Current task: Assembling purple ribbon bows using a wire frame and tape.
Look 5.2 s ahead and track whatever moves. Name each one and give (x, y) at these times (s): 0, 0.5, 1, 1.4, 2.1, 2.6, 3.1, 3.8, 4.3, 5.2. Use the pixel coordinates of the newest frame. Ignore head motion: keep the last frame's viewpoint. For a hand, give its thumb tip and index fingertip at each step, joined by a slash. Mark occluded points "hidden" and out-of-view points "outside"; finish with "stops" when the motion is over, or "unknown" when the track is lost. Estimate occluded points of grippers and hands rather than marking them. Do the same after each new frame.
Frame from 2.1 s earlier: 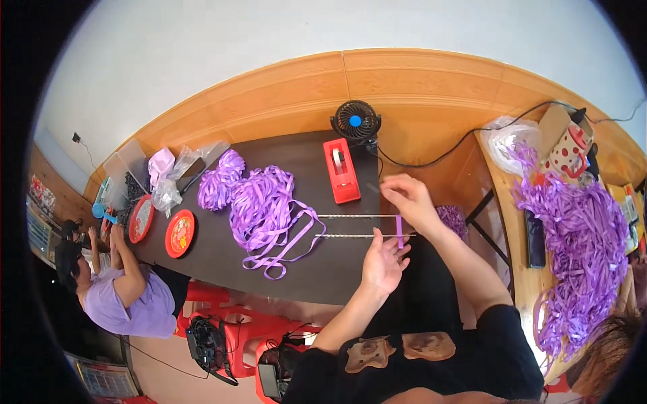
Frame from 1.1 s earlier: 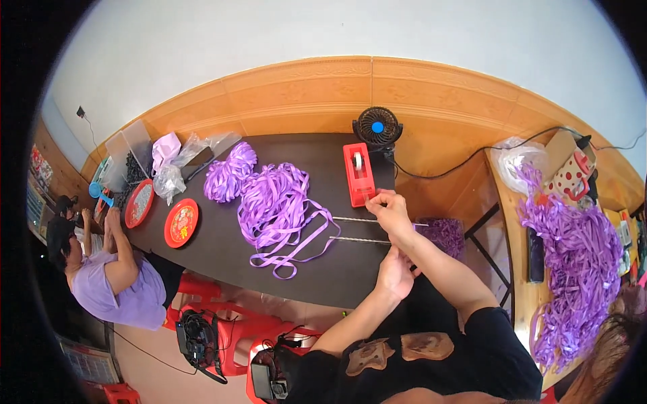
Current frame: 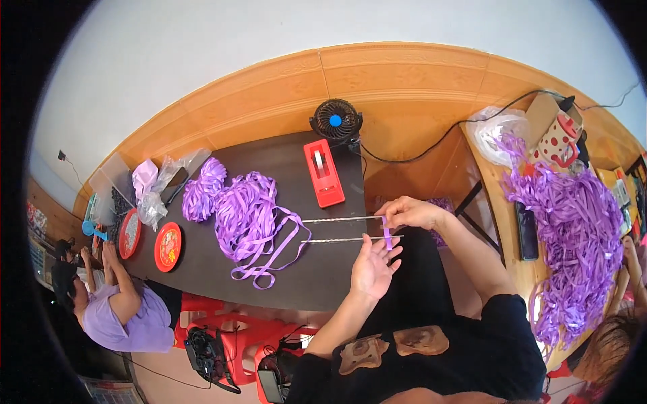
left hand: (363, 235)/(394, 238) (364, 236)/(394, 237) (373, 235)/(391, 236) (376, 240)/(392, 239) (371, 242)/(393, 240) stops
right hand: (388, 227)/(393, 229) (384, 229)/(396, 229) (387, 226)/(398, 222) (398, 217)/(399, 227) (385, 234)/(378, 234) (391, 226)/(386, 213) (387, 228)/(389, 202) (399, 206)/(370, 205) (396, 206)/(374, 200) (384, 214)/(372, 207)

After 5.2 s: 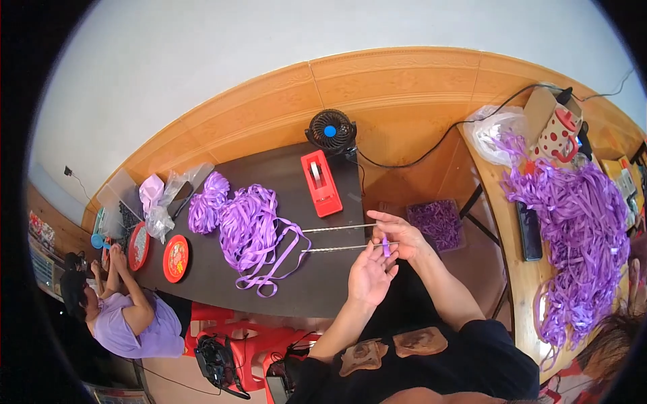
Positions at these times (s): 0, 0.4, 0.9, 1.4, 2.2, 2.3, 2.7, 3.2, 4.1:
purple ribbon bow: (385, 243) (384, 240) (384, 240) (438, 212) hidden hidden hidden hidden hidden
purple ribbon loop: (281, 260) (281, 260) (281, 260) (281, 260) (319, 273) (319, 268) (339, 274) (361, 265) (372, 296)
left hand: (368, 245)/(388, 242) (366, 245)/(389, 244) (372, 247)/(389, 244) (371, 282)/(386, 272) (383, 302)/(382, 297) (360, 295)/(357, 290) (277, 261)/(279, 265) (279, 233)/(276, 232) (340, 327)/(341, 327)
right hand: (383, 221)/(371, 214) (387, 234)/(371, 219) (386, 222)/(372, 212) (446, 199)/(444, 192) (371, 269)/(365, 270) (376, 265)/(372, 266) (392, 263)/(388, 263) (414, 264)/(409, 266) (410, 280)/(400, 275)

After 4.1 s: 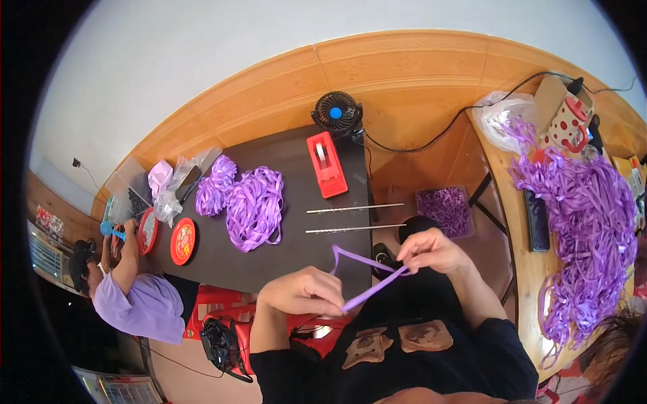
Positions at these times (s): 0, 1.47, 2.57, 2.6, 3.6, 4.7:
purple ribbon loop: (372, 281) (413, 230) (394, 234) (395, 235) (389, 261) (388, 250)
left hand: (338, 311)/(339, 311) (413, 248)/(416, 246) (401, 257)/(403, 256) (403, 262)/(405, 261) (391, 296)/(391, 294) (392, 286)/(388, 286)
right hand: (411, 264)/(401, 259) (420, 219)/(414, 207) (383, 235)/(380, 228) (384, 239)/(381, 232) (387, 321)/(390, 319) (409, 276)/(409, 269)

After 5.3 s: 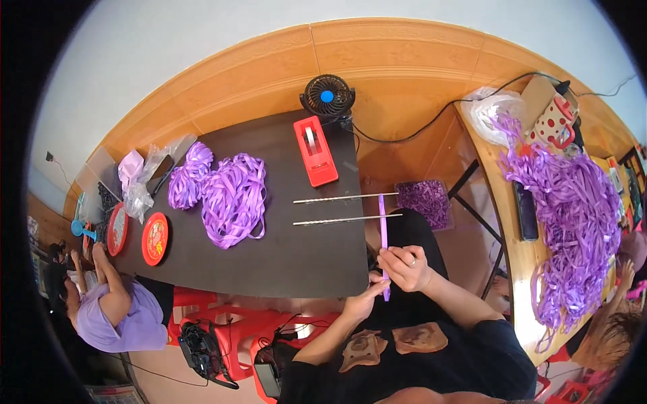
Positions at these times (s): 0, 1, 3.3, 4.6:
purple ribbon loop: (384, 242) (378, 194) (382, 232) (387, 236)
left hand: (385, 283)/(381, 282) (388, 225)/(388, 216) (384, 266)/(386, 266) (390, 282)/(393, 280)
right hand: (391, 272)/(385, 259) (377, 172)/(376, 178) (396, 288)/(386, 278) (398, 271)/(390, 259)

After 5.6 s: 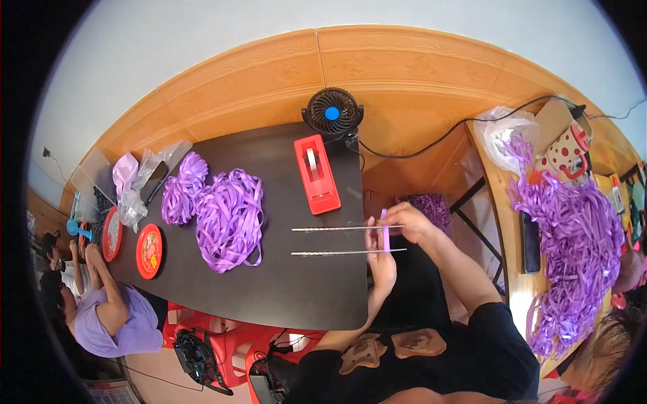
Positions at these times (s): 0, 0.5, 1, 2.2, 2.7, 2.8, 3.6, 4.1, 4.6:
purple ribbon loop: (385, 232) (383, 234) (381, 233) (385, 243) (387, 244) (388, 246) (387, 237) (386, 231) (384, 242)
piece of clear tape: hidden hidden hidden hidden (320, 180) (319, 179) (327, 195) (333, 203) (382, 222)
left hand: (381, 235)/(373, 224) (381, 246)/(386, 244) (385, 255)/(389, 251) (356, 240)/(391, 245) (360, 242)/(395, 244) (361, 242)/(395, 245) (370, 243)/(388, 239) (362, 243)/(389, 243) (357, 245)/(390, 245)
right hand: (380, 220)/(379, 223) (390, 244)/(384, 238) (381, 248)/(377, 249) (411, 258)/(413, 258) (326, 182)/(328, 183) (322, 181)/(324, 187) (330, 203)/(332, 205) (335, 201)/(338, 202) (393, 226)/(397, 229)

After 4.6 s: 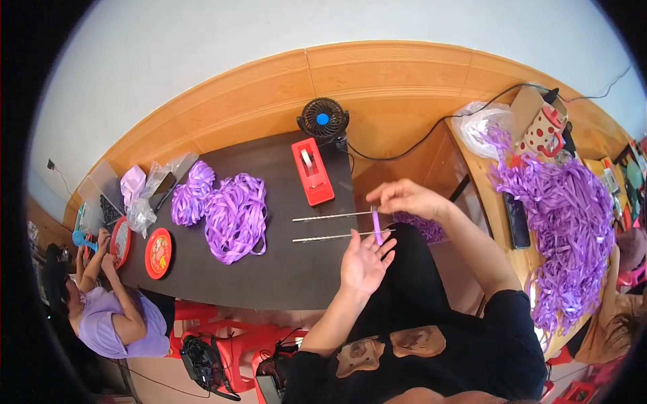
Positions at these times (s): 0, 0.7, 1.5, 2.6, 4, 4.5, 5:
right hand: (383, 210)/(386, 212) (377, 225)/(384, 227) (376, 219)/(393, 213) (379, 229)/(376, 230) (369, 216)/(368, 213) (370, 225)/(371, 222) (368, 225)/(368, 221)

